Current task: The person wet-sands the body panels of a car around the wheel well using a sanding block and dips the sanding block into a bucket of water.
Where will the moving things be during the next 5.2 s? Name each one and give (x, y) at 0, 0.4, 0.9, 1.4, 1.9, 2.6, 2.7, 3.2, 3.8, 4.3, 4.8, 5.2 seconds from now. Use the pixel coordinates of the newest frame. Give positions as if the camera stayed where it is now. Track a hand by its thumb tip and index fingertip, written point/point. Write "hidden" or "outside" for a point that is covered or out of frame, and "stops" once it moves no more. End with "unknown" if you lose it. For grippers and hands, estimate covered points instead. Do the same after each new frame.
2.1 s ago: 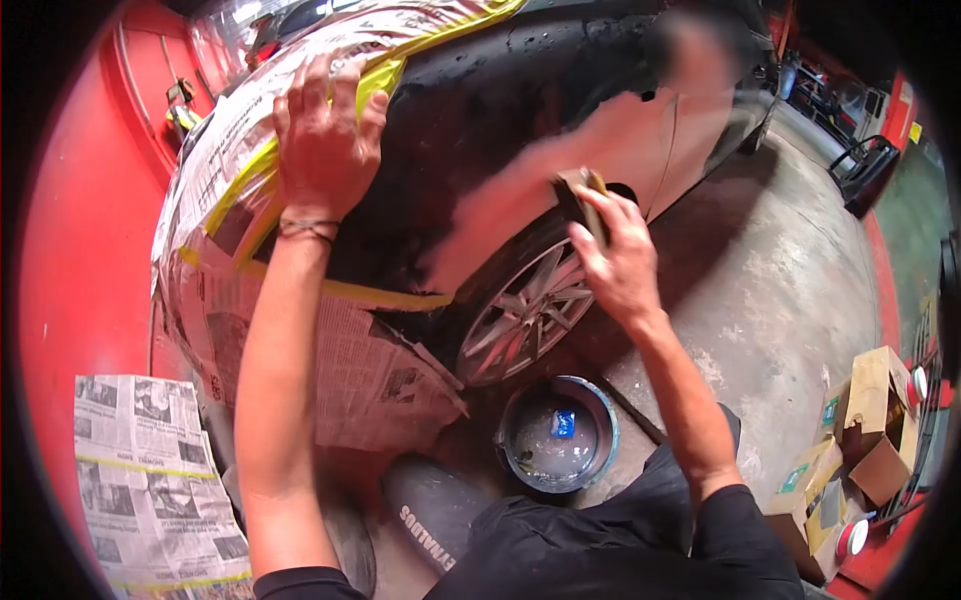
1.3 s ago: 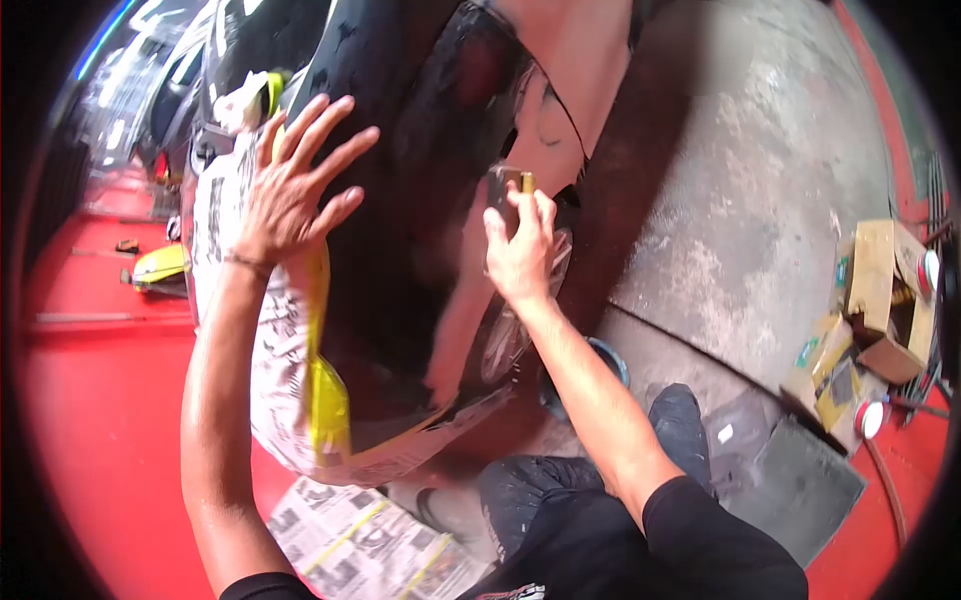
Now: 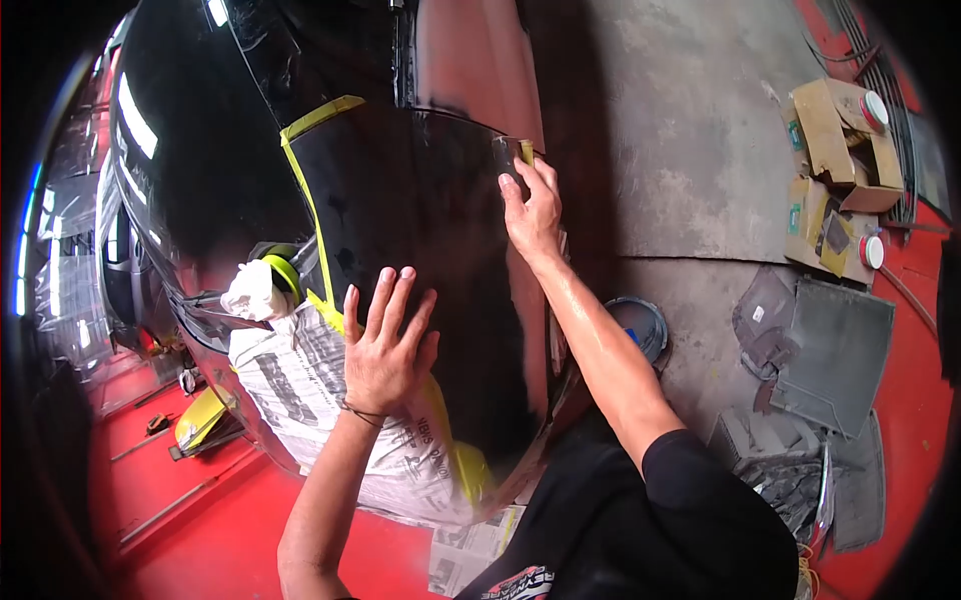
sanding block wrapped in sandpaper: (517, 168) (516, 154) (520, 187) (528, 261) (540, 235) (557, 235) (546, 248) (533, 300) (523, 273) (536, 320) (548, 281) (549, 266)
right hand: (505, 178)/(518, 160) (505, 164)/(519, 151) (515, 206)/(523, 189) (528, 282)/(532, 259) (536, 254)/(541, 236) (561, 227)/(563, 211) (559, 238)/(557, 225) (527, 311)/(545, 299) (516, 282)/(538, 269) (531, 330)/(546, 323) (541, 282)/(568, 263) (539, 255)/(554, 255)

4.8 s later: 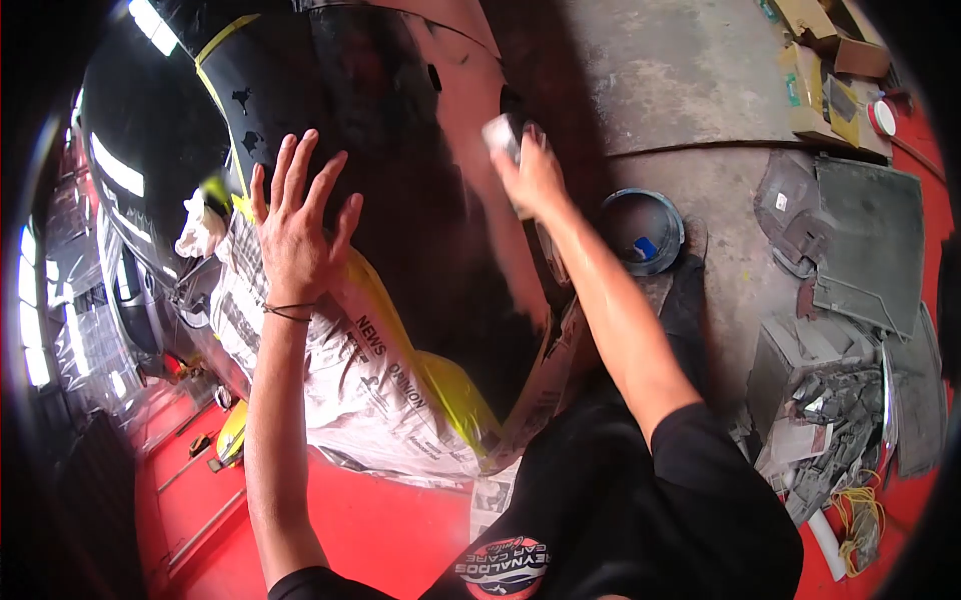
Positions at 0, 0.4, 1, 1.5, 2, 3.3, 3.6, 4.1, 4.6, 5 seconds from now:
sanding block wrapped in sandpaper: (506, 150) (506, 137) (490, 95) (495, 209) (512, 246) (469, 125) (528, 313) (525, 282) (524, 255) (561, 287)
right hand: (496, 150)/(526, 129) (487, 123)/(511, 127) (476, 94)/(497, 96) (490, 221)/(510, 199) (514, 260)/(532, 231) (461, 143)/(490, 125) (521, 316)/(539, 294) (525, 290)/(539, 263) (522, 268)/(537, 249) (554, 287)/(558, 268)

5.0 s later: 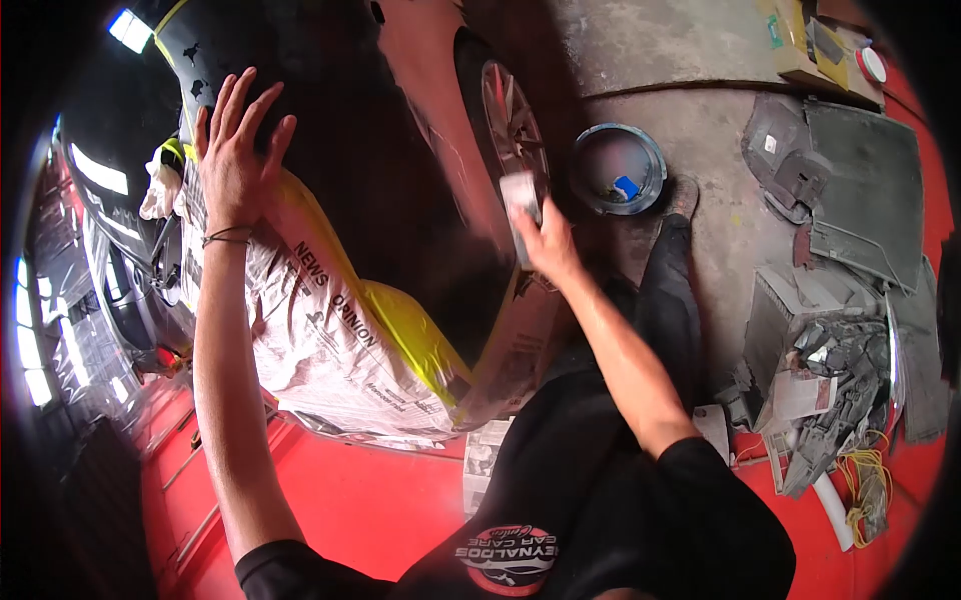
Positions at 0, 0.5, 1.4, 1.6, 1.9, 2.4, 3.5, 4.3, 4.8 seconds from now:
sanding block wrapped in sandpaper: (522, 210) (464, 67) (471, 101) (504, 201) (524, 269) (518, 232) (814, 75) outside outside
right hand: (514, 209)/(519, 191) (453, 76)/(470, 74) (462, 108)/(469, 102) (493, 203)/(501, 186) (512, 251)/(524, 244) (505, 212)/(516, 216) (799, 62)/(797, 64) outside outside

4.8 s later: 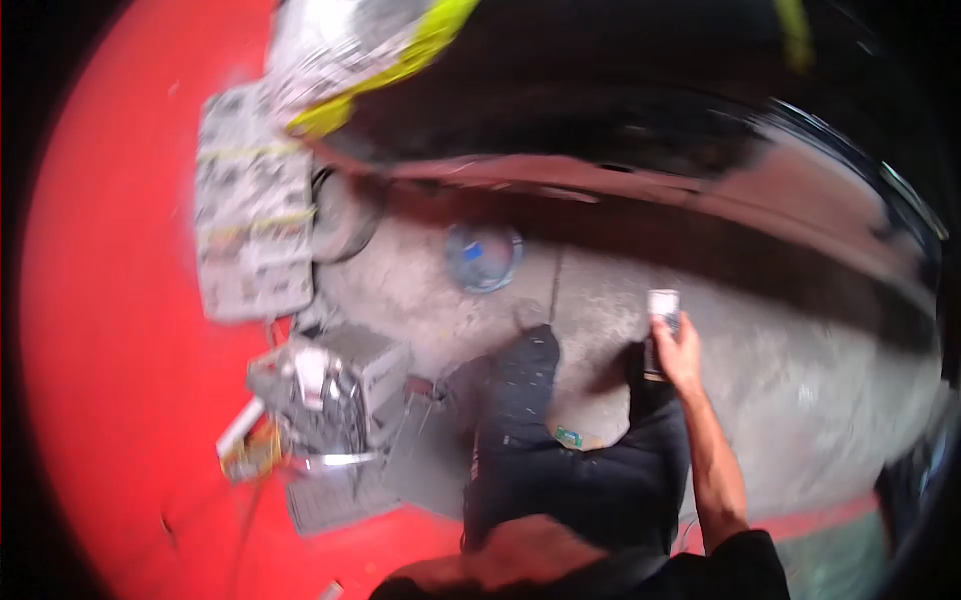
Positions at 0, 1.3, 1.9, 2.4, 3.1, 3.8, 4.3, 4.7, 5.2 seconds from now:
sanding block wrapped in sandpaper: (662, 327) (589, 253) (572, 251) (543, 269) (448, 278) (490, 194) (507, 190) (473, 190) (523, 187)
left hand: (559, 454)/(564, 451) (522, 246)/(515, 245) (534, 277)/(524, 267) (530, 257)/(540, 250) (424, 277)/(430, 268) (457, 198)/(456, 183) (514, 183)/(502, 179) (477, 182)/(470, 179) (537, 183)/(514, 188)
right hand: (657, 318)/(667, 313) (579, 246)/(579, 245) (569, 238)/(562, 244) (552, 252)/(536, 260) (486, 261)/(490, 257) (517, 171)/(503, 164) (585, 172)/(567, 166) (637, 141)/(592, 146) (634, 145)/(585, 145)

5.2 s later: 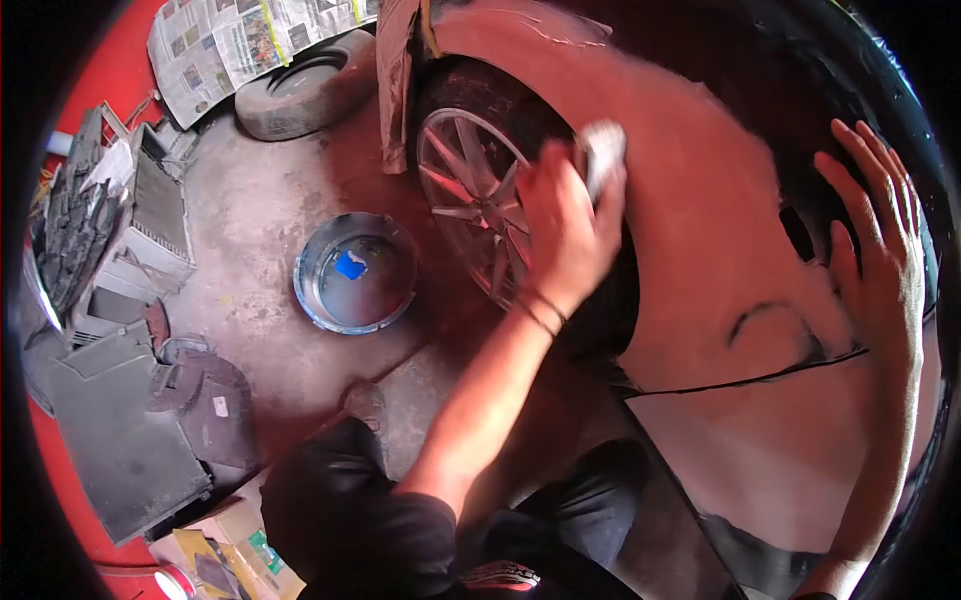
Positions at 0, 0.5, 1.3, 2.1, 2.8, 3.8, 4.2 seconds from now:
sanding block wrapped in sandpaper: (598, 160) (627, 207) (626, 193) (584, 186) (596, 177) (621, 200) (640, 235)
left hand: (620, 176)/(586, 147) (639, 223)/(612, 185) (658, 212)/(626, 194) (618, 185)/(594, 181) (621, 196)/(595, 181) (648, 234)/(623, 213) (654, 275)/(637, 254)
right hand: (862, 220)/(832, 158) (861, 216)/(834, 157) (865, 211)/(839, 153) (864, 215)/(840, 157) (844, 235)/(839, 176) (845, 245)/(841, 190) (846, 234)/(840, 180)

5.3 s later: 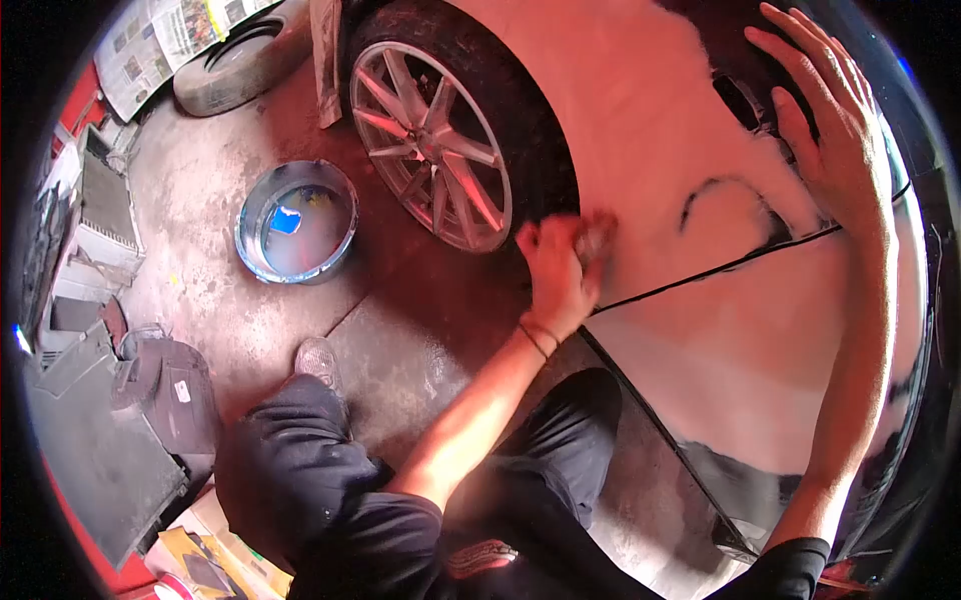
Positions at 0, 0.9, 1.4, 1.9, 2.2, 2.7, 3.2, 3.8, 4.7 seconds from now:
sanding block wrapped in sandpaper: (592, 243) (581, 152) (515, 49) (516, 84) (516, 49) (509, 37) (550, 93) outside outside
left hand: (593, 254)/(583, 221) (590, 161)/(567, 134) (540, 61)/(509, 44) (532, 86)/(506, 71) (536, 65)/(503, 44) (528, 53)/(494, 33) (558, 96)/(526, 56) outside outside
right hand: (788, 106)/(769, 40) (806, 89)/(764, 28) (804, 88)/(767, 31) (802, 88)/(765, 32) (802, 86)/(765, 27) (804, 88)/(760, 26) (802, 86)/(760, 24) (807, 92)/(762, 29) (784, 76)/(768, 34)

